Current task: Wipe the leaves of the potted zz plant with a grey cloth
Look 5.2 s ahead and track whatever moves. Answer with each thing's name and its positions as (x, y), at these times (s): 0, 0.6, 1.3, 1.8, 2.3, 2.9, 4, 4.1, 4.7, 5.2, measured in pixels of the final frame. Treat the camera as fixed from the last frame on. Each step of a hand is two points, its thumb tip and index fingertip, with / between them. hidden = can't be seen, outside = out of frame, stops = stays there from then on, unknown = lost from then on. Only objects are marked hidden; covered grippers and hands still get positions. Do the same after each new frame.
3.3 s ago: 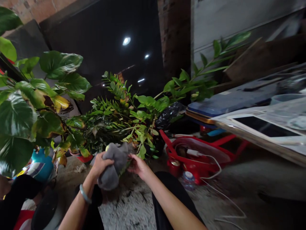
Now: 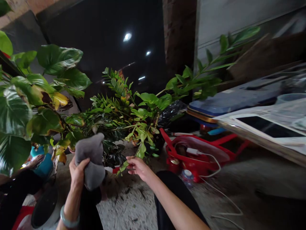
grey cloth: (91, 160) (100, 135) (104, 140) (83, 148) (85, 155) (110, 155) (114, 143) (116, 165) (110, 166) (111, 164)
left hand: (90, 157)/(87, 155) (100, 137)/(96, 136) (103, 146)/(100, 143) (85, 152)/(82, 151) (86, 155)/(82, 155) (108, 159)/(106, 155) (113, 149)/(111, 145) (115, 160)/(115, 156) (106, 162)/(106, 159) (106, 160)/(105, 156)
right hand: (127, 162)/(126, 158) (127, 160)/(127, 157) (125, 160)/(125, 158) (127, 164)/(127, 161) (126, 164)/(126, 160) (127, 160)/(128, 159) (131, 161)/(134, 160) (132, 162)/(134, 160) (130, 158)/(132, 159) (128, 157)/(128, 155)

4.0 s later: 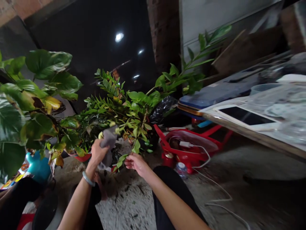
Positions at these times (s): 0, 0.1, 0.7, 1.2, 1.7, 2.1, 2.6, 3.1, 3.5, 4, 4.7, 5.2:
grey cloth: (108, 143) (111, 164) (105, 165) (105, 163) (103, 169) (89, 161) (85, 148) (83, 133) (91, 130) (102, 136) (91, 124) (88, 139)
left hand: (108, 149)/(106, 146) (110, 160)/(110, 155) (101, 163)/(101, 159) (101, 160)/(100, 157) (93, 166)/(92, 163) (88, 158)/(87, 157) (84, 151)/(83, 149) (83, 136)/(80, 134) (88, 132)/(87, 130) (98, 139)/(98, 135) (90, 131)/(89, 129) (85, 146)/(84, 143)
right hand: (126, 159)/(129, 158) (127, 160)/(129, 158) (125, 157)/(127, 157) (124, 155)/(123, 154) (125, 156)/(124, 155) (123, 156)/(123, 154) (123, 156)/(122, 154) (123, 157)/(123, 155) stops

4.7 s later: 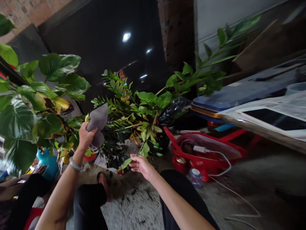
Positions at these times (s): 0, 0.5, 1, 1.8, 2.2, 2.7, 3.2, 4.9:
grey cloth: (98, 124) (96, 138) (85, 146) (101, 160) (101, 139) (106, 129) (108, 148) hidden
left hand: (98, 131)/(96, 129) (92, 145)/(91, 143) (82, 151)/(80, 150) (99, 161)/(98, 158) (100, 146)/(98, 144) (105, 135)/(103, 133) (105, 150)/(105, 146) unknown

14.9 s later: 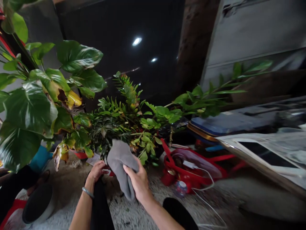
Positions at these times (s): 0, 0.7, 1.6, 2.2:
grey cloth: (122, 166) (127, 149) (150, 171) (169, 189)
left hand: (107, 163)/(106, 166) (109, 163)/(108, 163) (120, 157)/(121, 154) (130, 153)/(128, 151)
right hand: (125, 165)/(128, 156) (131, 157)/(131, 147) unknown

